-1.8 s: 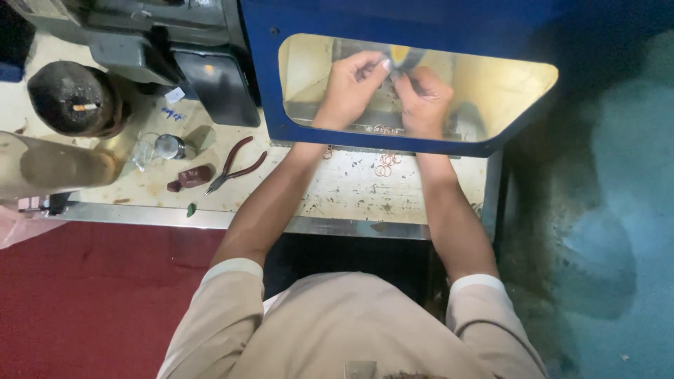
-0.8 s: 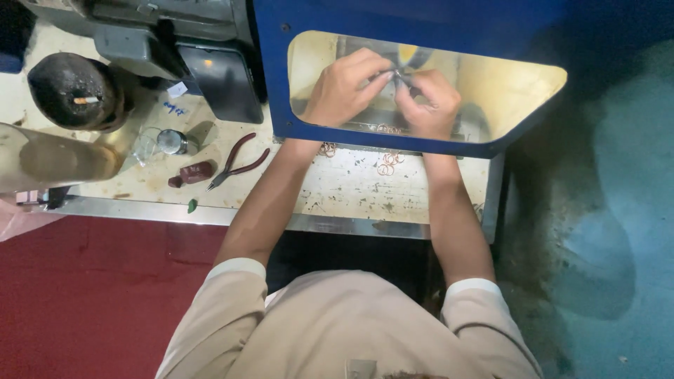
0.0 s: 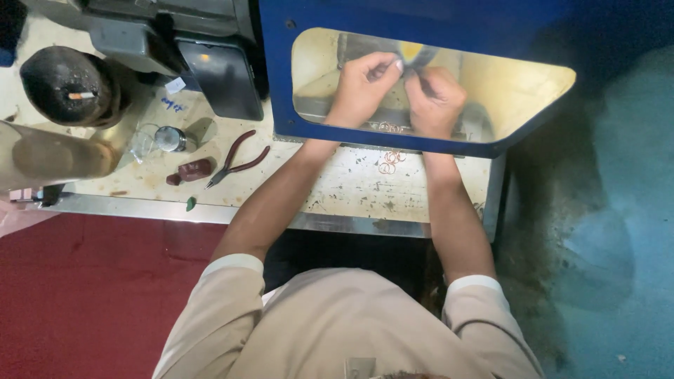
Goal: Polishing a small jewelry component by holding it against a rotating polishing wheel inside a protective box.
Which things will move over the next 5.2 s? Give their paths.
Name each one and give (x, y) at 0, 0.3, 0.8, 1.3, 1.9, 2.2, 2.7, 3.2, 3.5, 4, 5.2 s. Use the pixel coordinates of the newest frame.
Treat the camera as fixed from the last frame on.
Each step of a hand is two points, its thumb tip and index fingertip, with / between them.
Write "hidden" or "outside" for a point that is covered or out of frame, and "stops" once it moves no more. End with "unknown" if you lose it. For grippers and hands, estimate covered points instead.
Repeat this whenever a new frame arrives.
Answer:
small metal ring: (404, 68) (403, 70) (398, 69) (411, 83) (407, 80) (405, 71) (400, 67) (401, 67) (403, 75) (401, 68) (401, 76)
left hand: (402, 68)/(406, 60) (400, 68)/(406, 65) (391, 70)/(395, 63) (407, 86)/(411, 80) (402, 83)/(407, 77) (401, 73)/(403, 69) (395, 65)/(401, 59) (389, 68)/(393, 67) (395, 76)/(399, 74) (396, 68)/(400, 60) (395, 71)/(397, 73)
right hand: (408, 69)/(406, 75) (408, 70)/(406, 74) (404, 72)/(404, 75) (416, 79)/(412, 76) (407, 81)/(406, 76) (407, 74)/(403, 74) (405, 68)/(403, 83) (400, 73)/(398, 76) (403, 80)/(404, 75) (404, 71)/(401, 80) (401, 81)/(407, 77)

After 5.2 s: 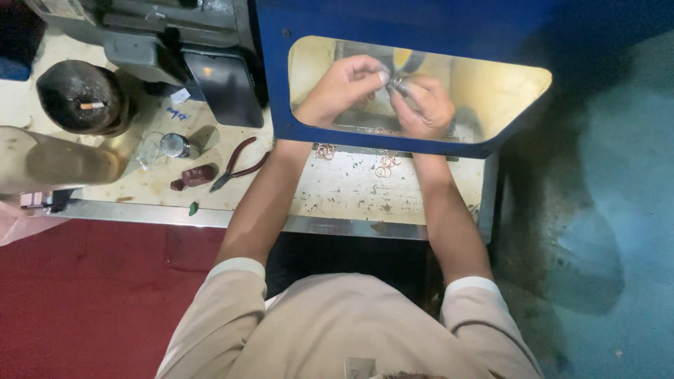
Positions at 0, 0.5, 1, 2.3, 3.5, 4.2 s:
small metal ring: (393, 81) (385, 77) (387, 73) (360, 163) hidden hidden
left hand: (387, 76)/(389, 79) (382, 77)/(388, 74) (383, 72)/(388, 73) (359, 49)/(364, 51) (386, 80)/(390, 77) (390, 72)/(395, 71)
right hand: (393, 86)/(398, 82) (390, 77)/(389, 76) (389, 74)/(389, 76) (362, 151)/(354, 162) (389, 80)/(394, 75) (395, 80)/(394, 79)

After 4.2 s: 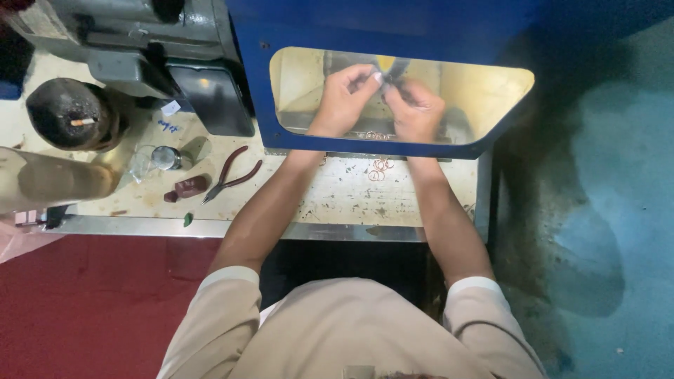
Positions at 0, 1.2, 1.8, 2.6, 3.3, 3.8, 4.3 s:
small metal ring: (383, 80) (382, 79) (381, 78) (383, 77) (358, 100) hidden hidden
left hand: (380, 76)/(386, 75) (379, 77)/(386, 74) (374, 77)/(381, 76) (379, 75)/(386, 72) (332, 54)/(341, 66) (331, 49)/(337, 56) (379, 137)/(382, 137)
right hand: (386, 84)/(385, 84) (385, 83)/(385, 87) (382, 82)/(381, 84) (385, 79)/(387, 88) (364, 100)/(361, 106) (344, 150)/(346, 137) (374, 78)/(401, 58)

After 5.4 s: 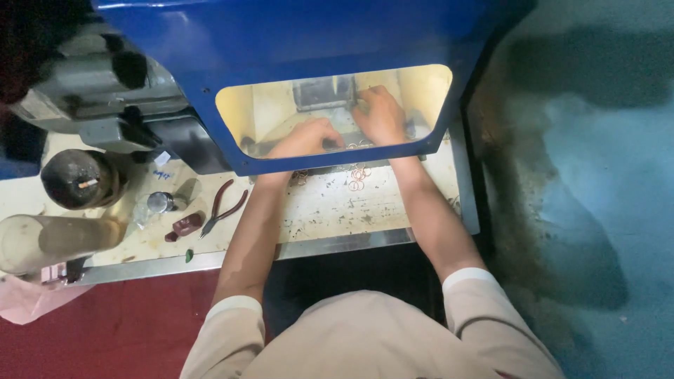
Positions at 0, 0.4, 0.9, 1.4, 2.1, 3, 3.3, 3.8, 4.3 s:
small metal ring: hidden hidden (328, 110) (324, 100) (335, 102) (335, 91) stops
left hand: (338, 161)/(343, 152) (336, 161)/(340, 152) (328, 107)/(330, 98) (316, 94)/(321, 88) (332, 100)/(337, 94) (334, 87)/(334, 81) (326, 88)/(328, 84) (329, 86)/(335, 86) (330, 85)/(332, 83)
right hand: (354, 110)/(356, 98) (352, 107)/(355, 99) (349, 102)/(355, 94) (333, 100)/(337, 100) (337, 109)/(346, 110) (339, 90)/(343, 93) (333, 94)/(340, 99) (344, 93)/(342, 90) (341, 92)/(342, 90)

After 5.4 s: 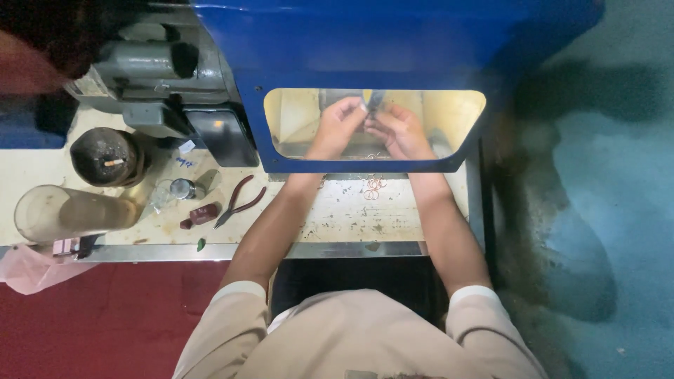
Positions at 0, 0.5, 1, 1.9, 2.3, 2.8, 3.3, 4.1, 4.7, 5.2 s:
left hand: (365, 104)/(369, 102) (365, 102)/(367, 100) (365, 104)/(368, 101) (365, 104)/(368, 102) (361, 104)/(362, 101) (366, 109)/(366, 102) (362, 112)/(365, 106) (366, 107)/(366, 100) (364, 119)/(368, 116) (368, 124)/(369, 120)
right hand: (374, 112)/(378, 109) (365, 109)/(372, 109) (367, 105)/(372, 110) (366, 109)/(371, 114) (362, 107)/(365, 109) (367, 110)/(371, 113) (364, 113)/(366, 112) (370, 107)/(368, 108) (370, 117)/(371, 119) (368, 117)/(367, 120)

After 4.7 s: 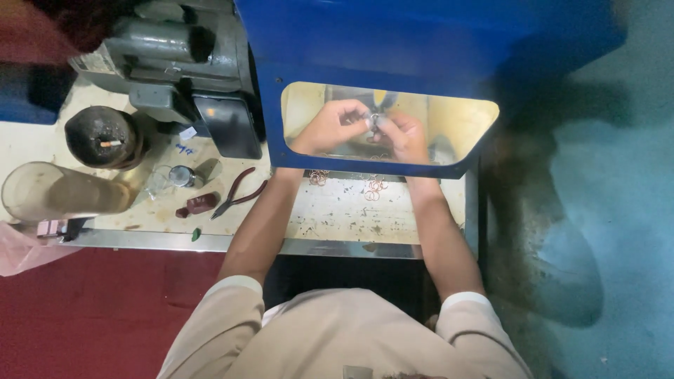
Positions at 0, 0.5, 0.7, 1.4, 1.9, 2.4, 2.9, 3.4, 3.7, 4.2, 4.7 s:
small metal ring: (374, 121) (376, 121) (375, 122) (373, 107) (363, 104) (367, 112) (376, 113) (375, 110) stops
left hand: (372, 120)/(376, 118) (376, 126)/(378, 121) (375, 122)/(378, 120) (375, 108)/(376, 106) (364, 107)/(361, 103) (368, 109)/(363, 100) (378, 111)/(376, 101) (377, 106)/(374, 99) (372, 103)/(372, 100) (373, 107)/(375, 103) (377, 109)/(377, 107)

